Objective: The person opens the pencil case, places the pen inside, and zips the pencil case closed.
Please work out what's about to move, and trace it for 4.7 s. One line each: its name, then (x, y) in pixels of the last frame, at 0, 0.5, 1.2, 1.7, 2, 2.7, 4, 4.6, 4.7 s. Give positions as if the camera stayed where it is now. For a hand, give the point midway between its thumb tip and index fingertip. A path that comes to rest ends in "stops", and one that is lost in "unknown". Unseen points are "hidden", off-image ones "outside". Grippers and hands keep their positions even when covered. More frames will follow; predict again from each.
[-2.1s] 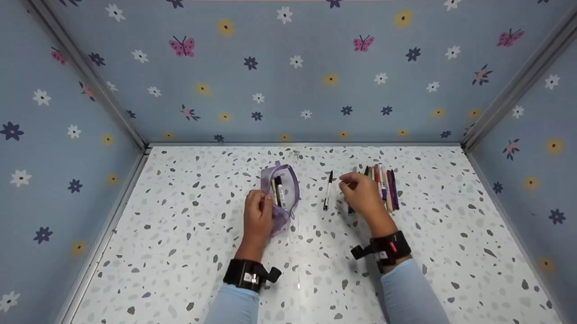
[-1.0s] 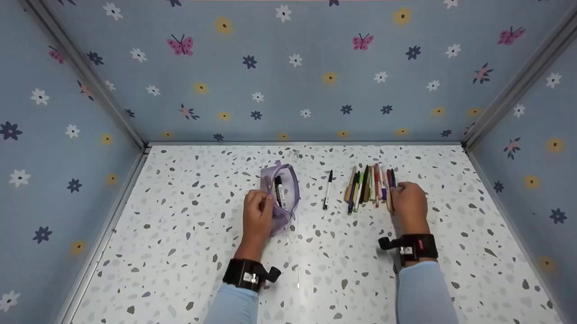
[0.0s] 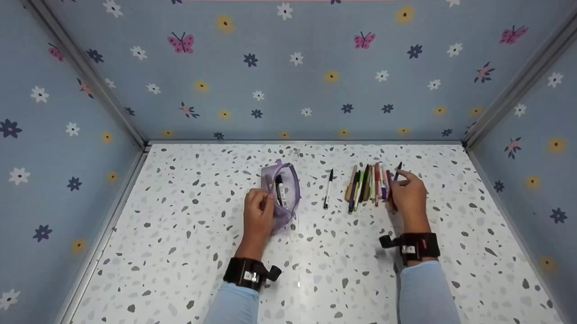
dark blue pen: (395, 179) (348, 178) (286, 191) (278, 193) stops
right hand: (388, 172) (341, 171) (278, 186) (286, 181) (322, 175) (378, 175) (385, 183) stops

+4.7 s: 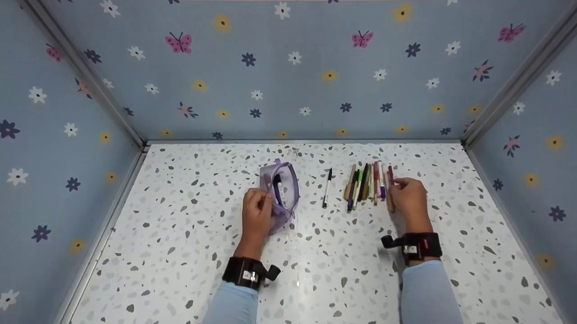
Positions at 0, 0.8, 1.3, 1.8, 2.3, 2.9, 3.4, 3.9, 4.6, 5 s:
maroon pen: (391, 180) (340, 181) (291, 188) (276, 189) (276, 186) (276, 186) (276, 186) (276, 186) hidden hidden
beige pen: (389, 193) (389, 193) (389, 193) (389, 193) (389, 193) (389, 193) (388, 189) (386, 189) (371, 185) (349, 185)
right hand: (385, 179) (336, 169) (286, 177) (272, 183) (319, 172) (381, 175) (380, 182) (376, 184) (366, 174) (343, 172)

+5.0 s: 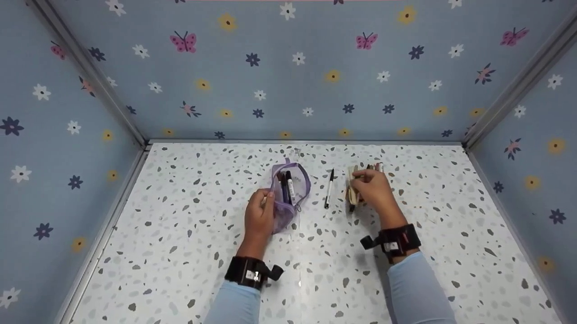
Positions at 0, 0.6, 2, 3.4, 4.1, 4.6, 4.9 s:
beige pen: (352, 185) (302, 188) (282, 190) stops
white marker with purple cap: (383, 182) (383, 182) (383, 182) (384, 182) (384, 183) (387, 183) (364, 182)
right hand: (345, 173) (292, 177) (369, 173) (379, 180) (382, 181) (380, 176) (359, 174)

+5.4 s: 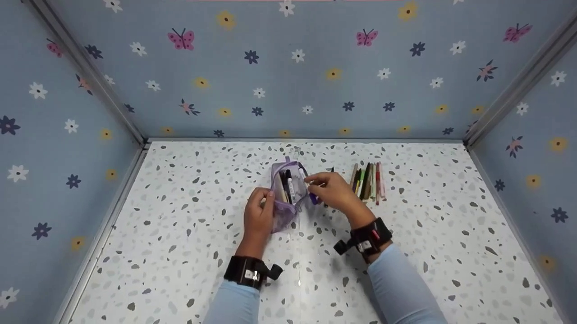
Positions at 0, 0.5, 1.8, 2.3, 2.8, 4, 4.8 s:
white marker with purple cap: (308, 187) (286, 186) stops
thin pink and white pen: (382, 183) (382, 183) (382, 182) (382, 182) (383, 181) (373, 181) (297, 187)
right hand: (301, 180) (290, 179) (374, 178) (375, 180) (378, 181) (366, 176) (288, 180)

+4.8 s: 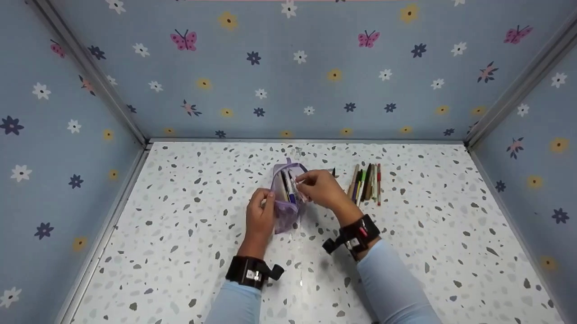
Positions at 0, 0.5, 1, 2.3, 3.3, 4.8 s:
thin pink and white pen: (298, 187) (285, 187) (285, 187) (285, 187) (285, 187) hidden
pen with red cap: (379, 184) (379, 184) hidden (383, 182) (383, 183) (286, 187)
right hand: (290, 181) (306, 177) (360, 171) (375, 183) (378, 179) (283, 183)

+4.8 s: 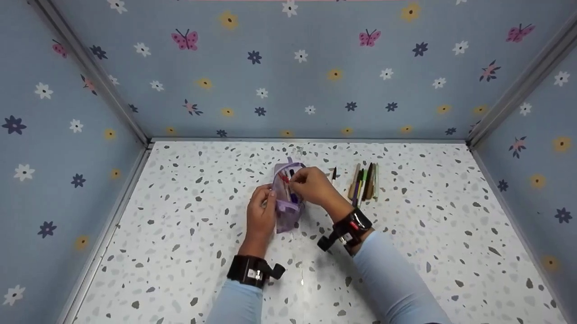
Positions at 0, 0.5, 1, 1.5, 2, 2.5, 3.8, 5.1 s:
pale green pen: (377, 181) (377, 181) (377, 180) (377, 179) (378, 179) (378, 179) (381, 180) (285, 187)
right hand: (284, 182) (317, 171) (362, 174) (369, 176) (370, 182) (370, 184) (373, 177) (308, 175)

